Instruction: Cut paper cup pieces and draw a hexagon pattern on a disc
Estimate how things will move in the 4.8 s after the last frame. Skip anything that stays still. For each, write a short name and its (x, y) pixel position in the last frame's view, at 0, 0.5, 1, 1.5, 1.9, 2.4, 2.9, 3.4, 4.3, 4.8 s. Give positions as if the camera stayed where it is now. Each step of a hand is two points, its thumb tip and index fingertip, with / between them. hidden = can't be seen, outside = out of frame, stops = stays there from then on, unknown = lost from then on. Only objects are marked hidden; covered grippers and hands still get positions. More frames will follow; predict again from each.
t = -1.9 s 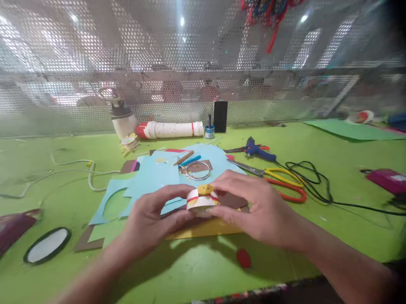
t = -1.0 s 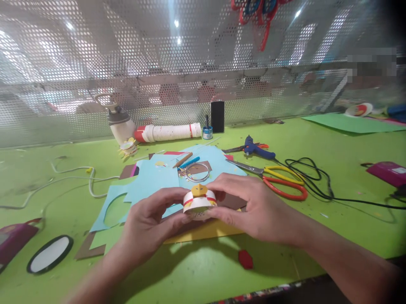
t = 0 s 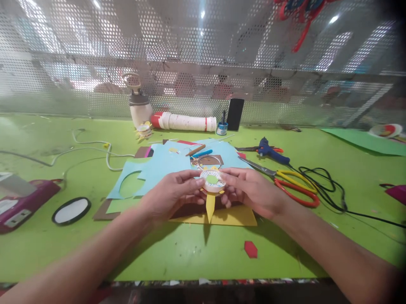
paper cup turtle with yellow head and tail: (212, 182) (211, 183) (211, 184) (211, 183) (211, 182) (209, 181) (206, 175) (206, 175) (207, 176) (205, 181)
left hand: (209, 182)/(213, 176) (206, 181)/(211, 181) (206, 183)/(213, 181) (206, 184)/(212, 181) (206, 183)/(212, 174) (209, 184)/(215, 180) (206, 178)/(207, 177) (206, 178)/(207, 178) (204, 176)/(204, 179) (205, 178)/(212, 176)
right hand: (218, 176)/(211, 175) (217, 177)/(211, 177) (217, 177)/(213, 170) (217, 178)/(212, 171) (218, 177)/(213, 168) (222, 173)/(216, 160) (219, 188)/(217, 160) (221, 187)/(216, 161) (221, 189)/(216, 164) (219, 191)/(215, 167)

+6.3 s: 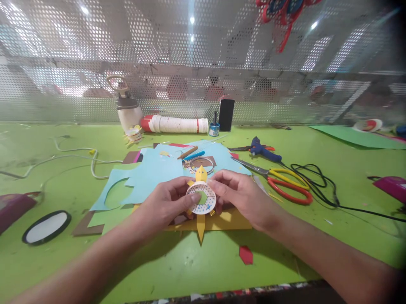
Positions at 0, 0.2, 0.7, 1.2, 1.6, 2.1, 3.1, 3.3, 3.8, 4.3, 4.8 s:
left hand: (205, 194)/(203, 196) (205, 192)/(204, 195) (210, 195)/(206, 194) (207, 199)/(209, 195) (201, 188)/(198, 188) (205, 195)/(198, 193) (200, 191)/(197, 194) (196, 184)/(198, 196) (195, 186)/(196, 192) (188, 176)/(200, 196) (195, 182)/(205, 195)
right hand: (207, 182)/(210, 191) (209, 181)/(210, 192) (205, 186)/(211, 199) (207, 181)/(208, 201) (213, 169)/(208, 189) (202, 188)/(205, 199) (199, 197)/(202, 196) (200, 197)/(202, 199) (202, 195)/(201, 195) (201, 197)/(202, 196) (201, 198)/(204, 198)

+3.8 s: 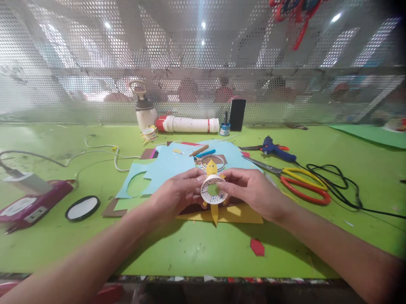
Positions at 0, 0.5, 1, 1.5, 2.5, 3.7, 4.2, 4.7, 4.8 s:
paper cup turtle with yellow head and tail: (214, 189) (211, 191) (212, 191) (216, 182) (218, 179) (217, 179) (214, 178) (211, 176) (212, 174)
left hand: (208, 177)/(209, 183) (202, 168)/(213, 187) (208, 175)/(217, 187) (213, 186)/(221, 184) (216, 189)/(211, 196) (207, 173)/(219, 182) (209, 177)/(210, 184) (204, 168)/(209, 180) (203, 167)/(210, 179)
right hand: (215, 185)/(213, 186) (214, 187)/(214, 188) (214, 187)/(216, 190) (220, 174)/(217, 180) (223, 171)/(221, 180) (222, 172)/(220, 179) (223, 172)/(218, 182) (219, 179)/(218, 186) (220, 178)/(219, 185)

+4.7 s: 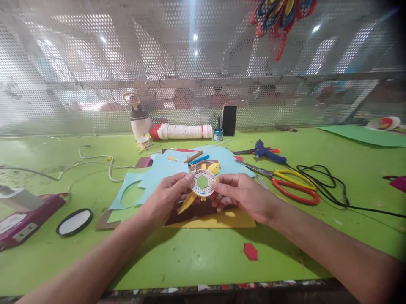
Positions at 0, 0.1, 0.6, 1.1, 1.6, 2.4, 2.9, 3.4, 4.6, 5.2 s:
paper cup turtle with yellow head and tail: (202, 182) (203, 181) (204, 178) (204, 177) (204, 178) (197, 170) (203, 177) (208, 182) (192, 173) (195, 170)
left hand: (195, 176)/(201, 187) (194, 175)/(202, 186) (202, 185)/(201, 185) (202, 183)/(209, 183) (202, 185)/(212, 185) (195, 178)/(197, 182) (202, 185)/(202, 186) (208, 191)/(208, 191) (188, 170)/(191, 175) (189, 170)/(191, 173)
right hand: (210, 186)/(210, 192) (211, 185)/(211, 191) (223, 161)/(213, 187) (210, 189)/(210, 192) (208, 193)/(210, 196) (214, 188)/(212, 183) (221, 167)/(216, 181) (218, 176)/(212, 181) (214, 178)/(213, 186) (207, 195)/(205, 195)

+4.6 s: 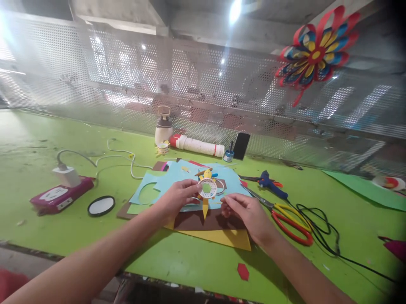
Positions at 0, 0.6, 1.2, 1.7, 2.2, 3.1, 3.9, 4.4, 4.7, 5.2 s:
paper cup turtle with yellow head and tail: (207, 188) (212, 187) (215, 192) (214, 190) (223, 216) (229, 222) (232, 219) (232, 224) (233, 223) (222, 207)
left hand: (205, 185)/(205, 190) (208, 186)/(208, 189) (209, 191)/(208, 192) (209, 189)/(209, 191) (219, 212)/(218, 214) (222, 225)/(222, 219) (221, 227)/(226, 219) (221, 231)/(225, 221) (221, 230)/(225, 220) (213, 212)/(213, 201)
right hand: (225, 198)/(221, 204) (219, 211)/(215, 210) (217, 209)/(219, 219) (216, 210)/(219, 221) (236, 192)/(232, 197) (235, 198)/(236, 206) (242, 204)/(241, 209) (240, 201)/(240, 207) (240, 201)/(238, 205) (233, 200)/(226, 196)

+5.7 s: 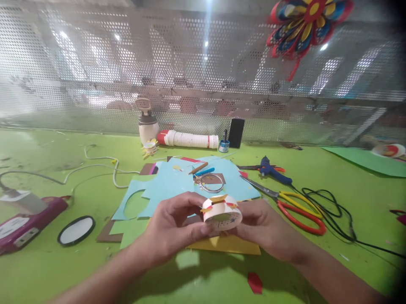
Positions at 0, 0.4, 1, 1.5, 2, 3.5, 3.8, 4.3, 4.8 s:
paper cup turtle with yellow head and tail: (221, 215) (216, 205) (212, 200) (211, 199) (209, 194) (218, 211) (228, 230) (229, 233) (233, 244)
left hand: (213, 231)/(210, 212) (207, 218)/(203, 206) (206, 206)/(201, 202) (207, 203)/(203, 199) (201, 196)/(203, 195) (212, 211)/(212, 209) (220, 230)/(218, 225) (222, 234)/(220, 229) (224, 244)/(223, 237)
right hand: (226, 229)/(215, 233) (222, 231)/(223, 240) (220, 232)/(227, 240) (219, 231)/(225, 240) (216, 241)/(222, 249) (234, 207)/(229, 205) (231, 204)/(232, 209) (231, 204)/(233, 210) (238, 204)/(239, 210)

